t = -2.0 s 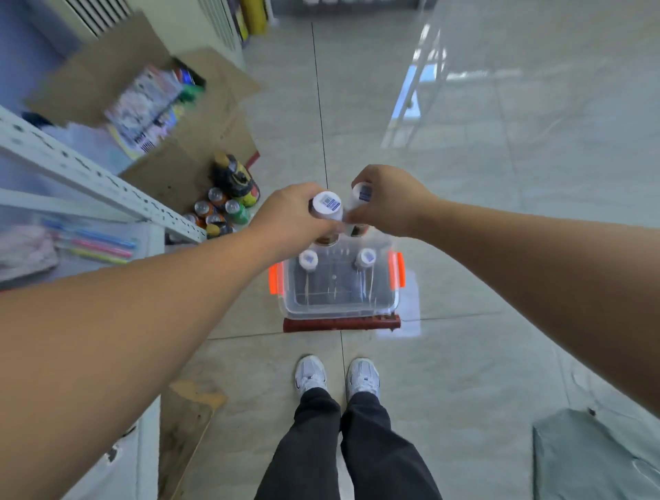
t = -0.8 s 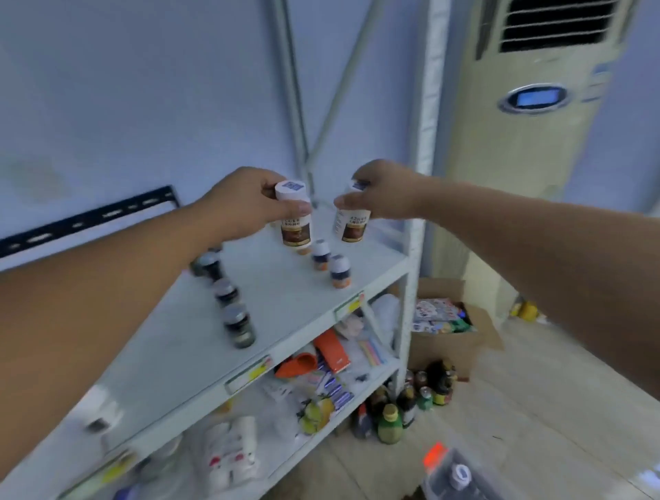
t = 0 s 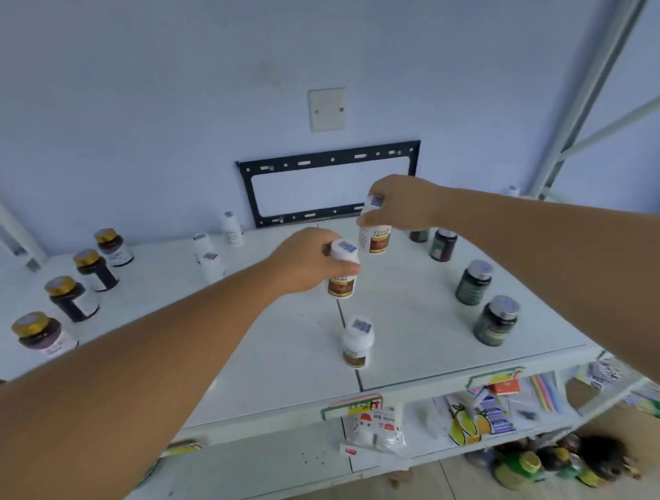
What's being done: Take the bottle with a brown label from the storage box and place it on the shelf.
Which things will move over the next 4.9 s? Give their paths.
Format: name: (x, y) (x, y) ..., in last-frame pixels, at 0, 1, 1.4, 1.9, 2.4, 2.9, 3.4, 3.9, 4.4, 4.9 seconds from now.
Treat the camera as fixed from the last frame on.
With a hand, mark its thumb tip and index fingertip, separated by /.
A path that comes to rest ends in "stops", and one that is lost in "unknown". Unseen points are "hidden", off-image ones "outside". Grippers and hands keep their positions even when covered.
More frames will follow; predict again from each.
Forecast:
white bottle with brown label: (342, 269) (343, 297) stops
white bottle with brown label: (375, 227) (334, 254) (334, 266) stops
left hand: (360, 269)/(349, 258) (355, 293)/(348, 278) (378, 234)/(370, 222) outside outside outside outside outside outside outside
right hand: (356, 217)/(378, 211) (319, 256)/(331, 240) (392, 229)/(417, 234) outside outside outside outside outside outside outside

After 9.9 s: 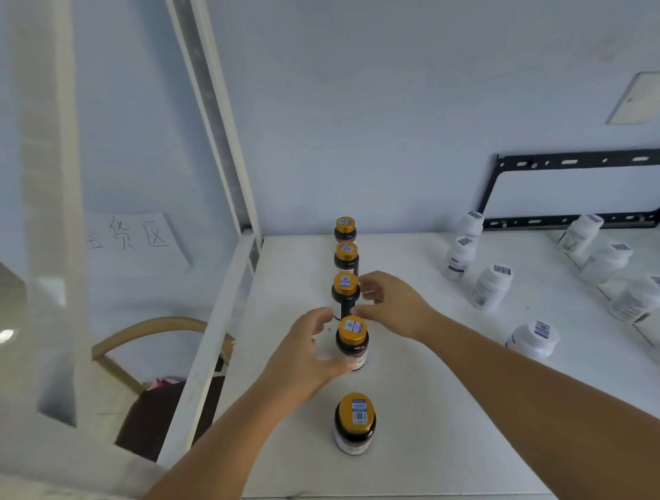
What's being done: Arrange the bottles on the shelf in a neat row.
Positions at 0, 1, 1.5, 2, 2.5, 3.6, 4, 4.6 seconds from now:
white bottle with blue-striped label: (460, 257) (460, 257) (460, 257) (460, 257) (460, 253) (473, 249) stops
left hand: (358, 362)/(334, 310) (357, 357)/(340, 320) (343, 286)/(339, 266) (470, 265)/(471, 252) (464, 272)/(447, 248) (478, 266)/(468, 248) (491, 224)/(483, 202) outside
right hand: (350, 311)/(357, 283) (343, 314)/(359, 291) (449, 280)/(452, 272) (586, 258)/(586, 256) (504, 246)/(506, 228) (477, 235)/(476, 221) (577, 216)/(576, 202) outside

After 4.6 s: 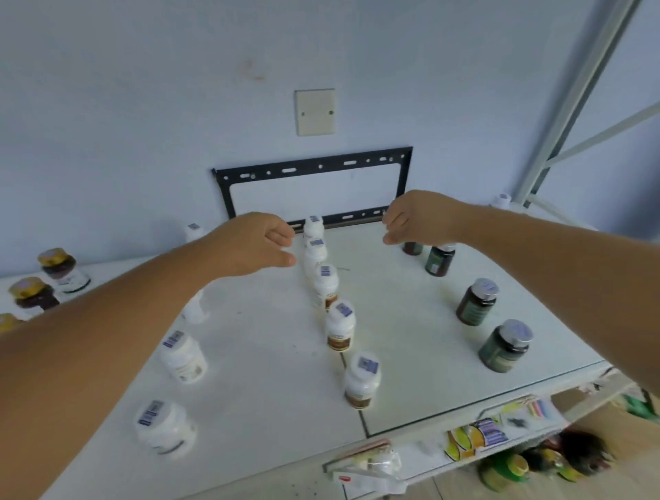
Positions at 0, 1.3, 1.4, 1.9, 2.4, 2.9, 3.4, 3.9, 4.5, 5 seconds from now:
dark green bottle with silver cap: (412, 246) (412, 246) (412, 246) (412, 246) (412, 246) (412, 246) (415, 235) (419, 231) stops
left hand: (296, 263)/(294, 236) (321, 255)/(318, 242) (321, 255)/(318, 243) (315, 253)/(307, 243) (357, 213)/(349, 202) (422, 224)/(408, 212) (427, 232)/(413, 216) (426, 231)/(418, 217) (422, 235)/(409, 225) (459, 308)/(450, 278)
right hand: (381, 239)/(390, 230) (311, 242)/(320, 234) (308, 242)/(318, 238) (320, 238)/(325, 225) (412, 193)/(427, 192) (465, 211)/(464, 203) (434, 221)/(437, 205) (416, 220)/(422, 219) (435, 225)/(431, 217) (477, 243)/(468, 231)

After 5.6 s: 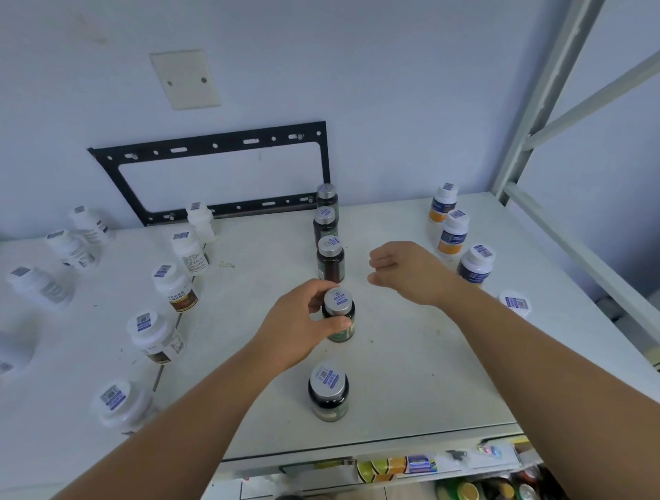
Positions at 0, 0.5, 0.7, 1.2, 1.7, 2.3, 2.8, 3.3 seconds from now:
dark green bottle with silver cap: (328, 391) (328, 391) (331, 392) (347, 381) (348, 384) (348, 384) hidden hidden
white bottle with blue and orange label: (514, 306) (514, 306) (514, 306) (514, 306) (514, 306) (503, 316) stops
left hand: (347, 323)/(339, 292) (313, 381)/(304, 328) (345, 443)/(330, 368) (360, 422)/(345, 358) (376, 277)/(378, 258) (513, 328)/(499, 280) (522, 325)/(516, 300) (512, 321)/(500, 291)
right hand: (369, 278)/(370, 257) (364, 289)/(366, 269) (361, 287)/(363, 268) (375, 282)/(376, 262) (509, 203)/(515, 194) (496, 236)/(494, 217) (457, 236)/(460, 228) (473, 174)/(474, 182)

